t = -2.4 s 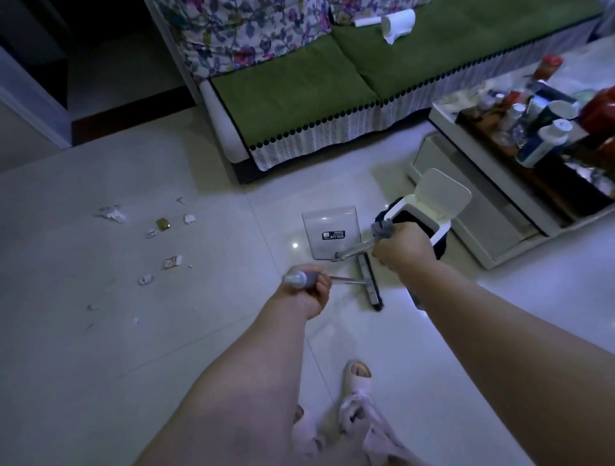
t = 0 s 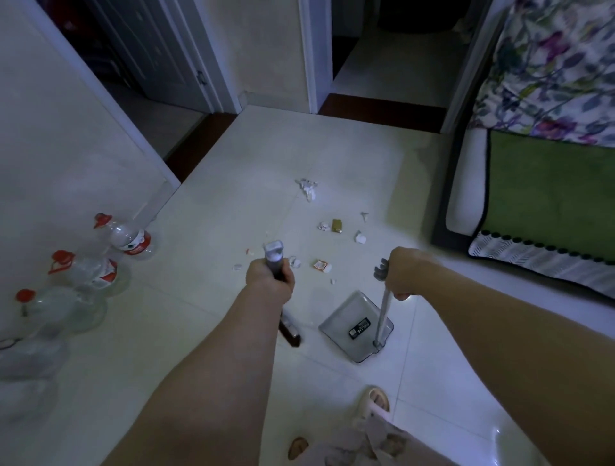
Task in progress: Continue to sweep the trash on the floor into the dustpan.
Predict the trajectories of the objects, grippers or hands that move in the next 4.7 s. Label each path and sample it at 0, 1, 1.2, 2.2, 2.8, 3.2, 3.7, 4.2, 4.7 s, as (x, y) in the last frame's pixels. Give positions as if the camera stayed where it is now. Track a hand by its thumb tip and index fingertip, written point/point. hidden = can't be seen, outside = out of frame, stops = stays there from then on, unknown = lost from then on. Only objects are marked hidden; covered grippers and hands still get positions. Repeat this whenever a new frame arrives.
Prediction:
broom with gray handle: (288, 330) (172, 282) (168, 264) (237, 220) (243, 269) (214, 219) (209, 188) (241, 168) (223, 144)
translucent long-handled dustpan: (357, 327) (272, 272) (247, 254) (280, 263) (279, 285) (261, 256) (236, 196) (256, 198) (259, 152)
left hand: (275, 259)/(279, 258) (181, 233)/(167, 238) (170, 223)/(159, 233) (219, 212)/(212, 210) (218, 246)/(211, 246) (208, 210)/(201, 205) (211, 186)/(207, 179) (231, 153)/(226, 150) (227, 138)/(222, 130)
right hand: (391, 284)/(388, 288) (318, 236)/(312, 233) (302, 222)/(291, 219) (321, 232)/(317, 231) (324, 244)/(320, 241) (307, 216)/(305, 217) (282, 181)/(278, 179) (296, 174)/(295, 174) (302, 143)/(297, 138)

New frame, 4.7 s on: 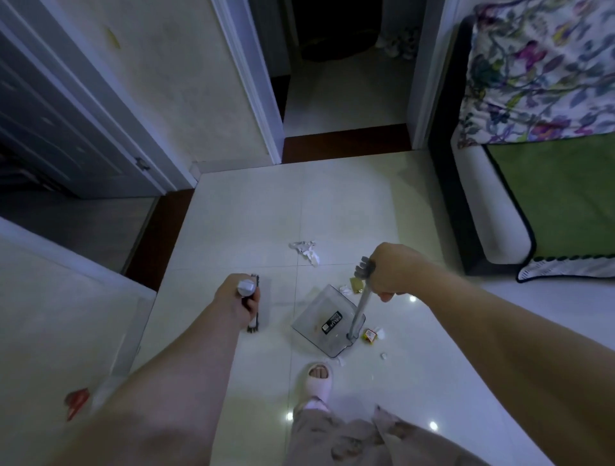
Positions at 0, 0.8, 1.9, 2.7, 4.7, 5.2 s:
broom with gray handle: (253, 304) (287, 214) (355, 370) (373, 257) (261, 397) (331, 455)
translucent long-handled dustpan: (329, 321) (299, 249) outside (380, 326) outside outside
scraps of paper and wrappers: (344, 290) (344, 290) (367, 372) (362, 326) (303, 438) outside
left hand: (253, 290)/(246, 287) (283, 236)/(277, 231) (334, 366)/(325, 371) (364, 275)/(359, 276) (259, 416)/(255, 424) outside
right hand: (386, 289)/(378, 286) (352, 246)/(350, 249) outside/(457, 456) (473, 377)/(459, 366) outside outside

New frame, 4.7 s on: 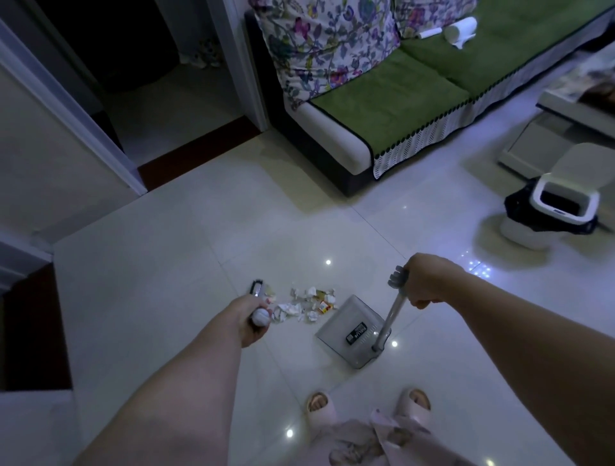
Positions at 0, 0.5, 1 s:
broom with gray handle: (257, 293) (324, 282) (396, 298)
translucent long-handled dustpan: (355, 331) (396, 315) (423, 314)
scraps of paper and wrappers: (303, 306) (341, 295) (405, 307)
left hand: (264, 310)/(264, 309) (321, 313)/(321, 315) (375, 324)/(377, 328)
right hand: (423, 290)/(407, 287) (426, 265)/(425, 268) (441, 259)/(439, 267)

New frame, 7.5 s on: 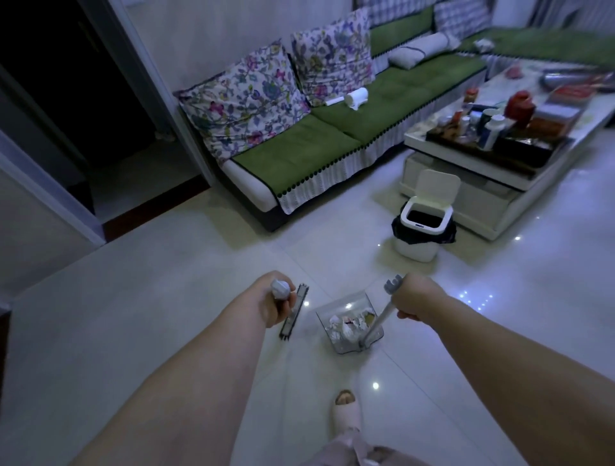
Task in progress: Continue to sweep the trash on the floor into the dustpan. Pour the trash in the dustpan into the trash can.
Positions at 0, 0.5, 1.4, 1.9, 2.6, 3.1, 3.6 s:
broom with gray handle: hidden (317, 234) (388, 204) (439, 209) (444, 208) stops
translucent long-handled dustpan: (350, 323) (358, 246) (435, 157) (481, 149) (495, 136) (500, 129) (506, 125)
scraps of paper and wrappers: (350, 327) (361, 286) (394, 196) (413, 190) (440, 200) hidden hidden
right hand: (400, 295)/(402, 297) (416, 236)/(412, 234) (498, 204)/(495, 195) (519, 225)/(527, 211) (521, 221)/(535, 208) (517, 218)/(543, 205) (524, 219)/(564, 209)

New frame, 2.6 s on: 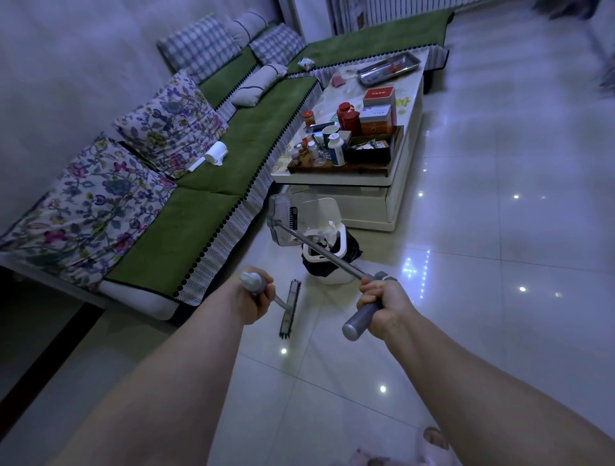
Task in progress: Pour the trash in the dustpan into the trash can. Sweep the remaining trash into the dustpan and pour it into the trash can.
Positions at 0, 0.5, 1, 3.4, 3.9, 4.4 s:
broom with gray handle: (289, 308) (291, 314) (294, 312) (276, 254) (320, 264) (377, 242)
translucent long-handled dustpan: (292, 219) (289, 216) (291, 211) hidden hidden (409, 273)
scraps of paper and wrappers: (322, 235) hidden hidden (328, 248) stops
left hand: (273, 287)/(265, 285) (269, 289)/(264, 289) (275, 287)/(267, 284) (272, 278)/(271, 277) (280, 269)/(279, 270) (344, 248)/(341, 251)
right hand: (361, 293)/(364, 280) (355, 294)/(364, 284) (362, 292)/(379, 288) unknown

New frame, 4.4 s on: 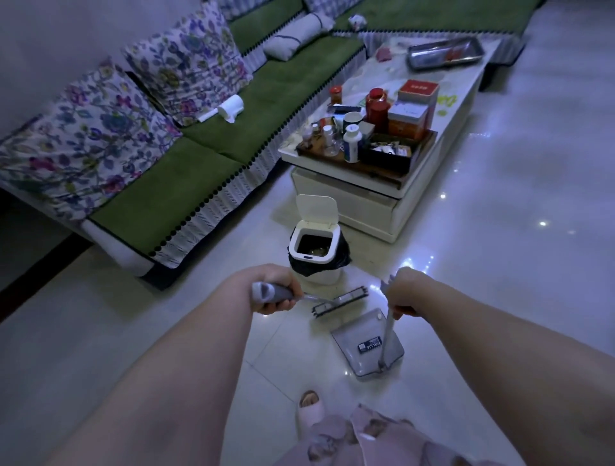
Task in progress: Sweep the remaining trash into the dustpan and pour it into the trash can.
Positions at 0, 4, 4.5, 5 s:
broom with gray handle: (339, 302) (222, 345) (229, 340) (281, 329)
translucent long-handled dustpan: (368, 343) (290, 367) (278, 291) (311, 256)
left hand: (298, 298)/(294, 300) (223, 343)/(227, 348) (231, 318)/(230, 327) (265, 315)/(263, 322)
right hand: (379, 300)/(385, 292) (392, 309)/(389, 309) (423, 300)/(407, 284) (414, 335)/(418, 318)

